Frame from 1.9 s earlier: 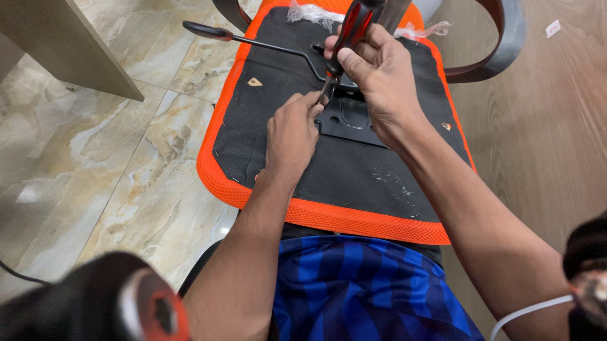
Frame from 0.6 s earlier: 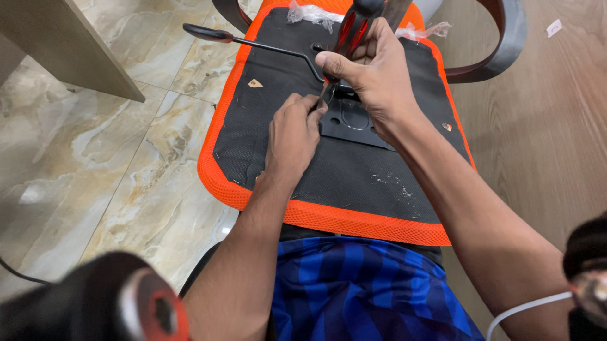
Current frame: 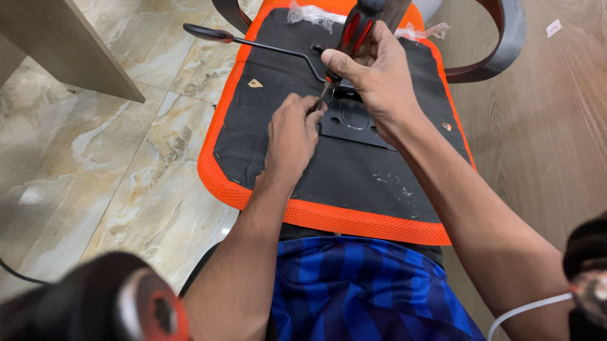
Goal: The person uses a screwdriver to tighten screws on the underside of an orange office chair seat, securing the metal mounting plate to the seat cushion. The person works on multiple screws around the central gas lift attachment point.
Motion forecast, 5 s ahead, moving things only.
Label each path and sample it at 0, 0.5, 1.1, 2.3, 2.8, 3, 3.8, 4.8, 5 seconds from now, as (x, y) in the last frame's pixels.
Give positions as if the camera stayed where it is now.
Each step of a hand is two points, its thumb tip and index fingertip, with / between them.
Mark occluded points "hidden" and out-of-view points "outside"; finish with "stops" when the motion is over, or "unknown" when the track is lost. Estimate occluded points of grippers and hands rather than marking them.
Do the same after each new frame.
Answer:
right hand: (327, 56)/(342, 35) (322, 60)/(342, 40) (326, 52)/(334, 30) (348, 54)/(344, 34) (339, 51)/(340, 30) (337, 56)/(340, 37) (324, 57)/(337, 42) (319, 61)/(339, 46) (334, 58)/(333, 34)

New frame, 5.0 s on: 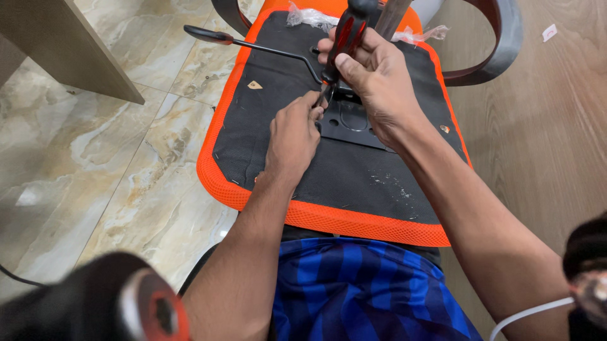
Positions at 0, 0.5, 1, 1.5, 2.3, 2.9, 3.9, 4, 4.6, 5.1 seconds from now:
red and black screwdriver: (341, 49) (335, 50) (335, 46) (350, 48) (345, 49) (350, 51) (342, 45) (343, 45) (330, 42) (333, 41)
left hand: (318, 110)/(320, 109) (317, 109)/(320, 107) (317, 105)/(320, 104) (318, 112)/(322, 112) (319, 107)/(318, 101) (317, 113)/(322, 106) (324, 108)/(321, 96) (317, 108)/(322, 105) stops
right hand: (334, 60)/(334, 36) (336, 60)/(332, 37) (335, 56)/(331, 33) (337, 60)/(340, 36) (327, 58)/(345, 39) (324, 63)/(327, 38) (331, 55)/(335, 41) (330, 53)/(334, 42) (317, 52)/(325, 35) (320, 52)/(328, 40)

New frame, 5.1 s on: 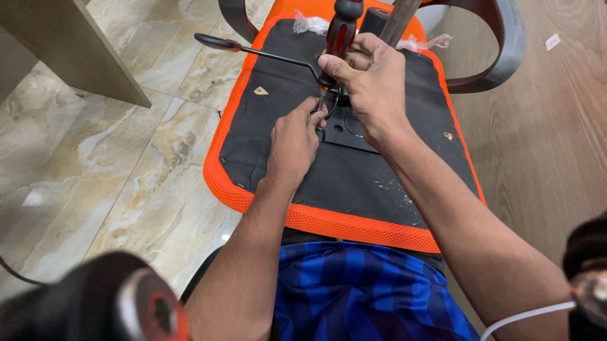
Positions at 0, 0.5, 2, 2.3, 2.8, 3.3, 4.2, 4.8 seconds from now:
red and black screwdriver: (337, 48) (369, 57) (568, 140) (587, 156) (573, 152) (540, 98) (507, 76) (515, 81)
left hand: (320, 112)/(325, 112) (348, 117)/(349, 108) (444, 171)/(450, 159) (506, 210)/(504, 189) (465, 171)/(473, 166) (455, 178)/(466, 171) (436, 169)/(448, 160) (435, 167)/(447, 161)
right hand: (324, 59)/(332, 48) (369, 58)/(369, 43) (596, 120)/(597, 122) outside (589, 137)/(604, 138) (559, 80)/(582, 70) (504, 67)/(527, 54) (520, 78)/(529, 62)

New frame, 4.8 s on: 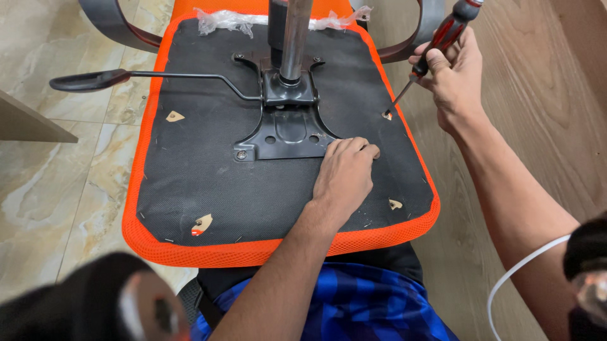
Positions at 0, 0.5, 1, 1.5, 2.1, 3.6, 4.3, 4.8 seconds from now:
right hand: (433, 54)/(438, 36) (429, 38)/(432, 31) (433, 41)/(450, 24) (426, 35)/(442, 28) (432, 46)/(439, 36) (451, 47)/(466, 31) (445, 35)/(455, 17) (427, 22)/(429, 27)

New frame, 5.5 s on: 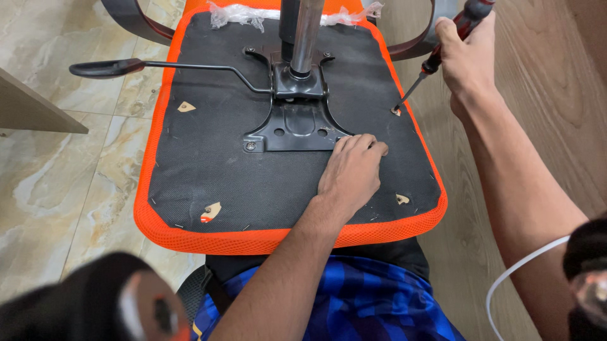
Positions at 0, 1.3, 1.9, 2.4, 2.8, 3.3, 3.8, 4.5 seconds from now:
right hand: (441, 23)/(457, 16) (442, 14)/(444, 29) (462, 20)/(467, 24) (467, 21)/(474, 15) (456, 26)/(476, 28) (469, 18)/(475, 8) (460, 17)/(468, 12) (446, 19)/(466, 11)

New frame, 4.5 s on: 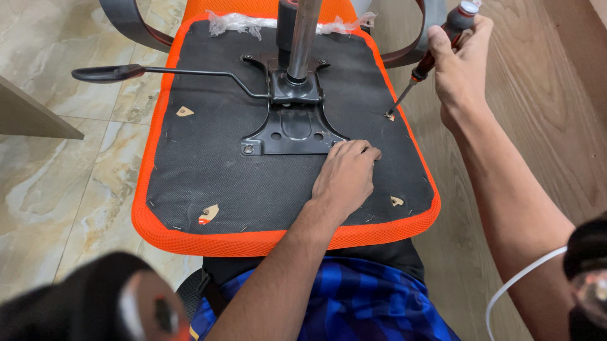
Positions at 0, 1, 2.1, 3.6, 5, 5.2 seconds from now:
red and black screwdriver: (428, 63) (441, 66) (437, 65) (430, 65) (437, 68) (432, 65)
right hand: (435, 28)/(453, 21) (457, 33)/(464, 31) (441, 34)/(462, 30) (436, 26)/(452, 25) (455, 32)/(454, 37) (444, 25)/(445, 37)

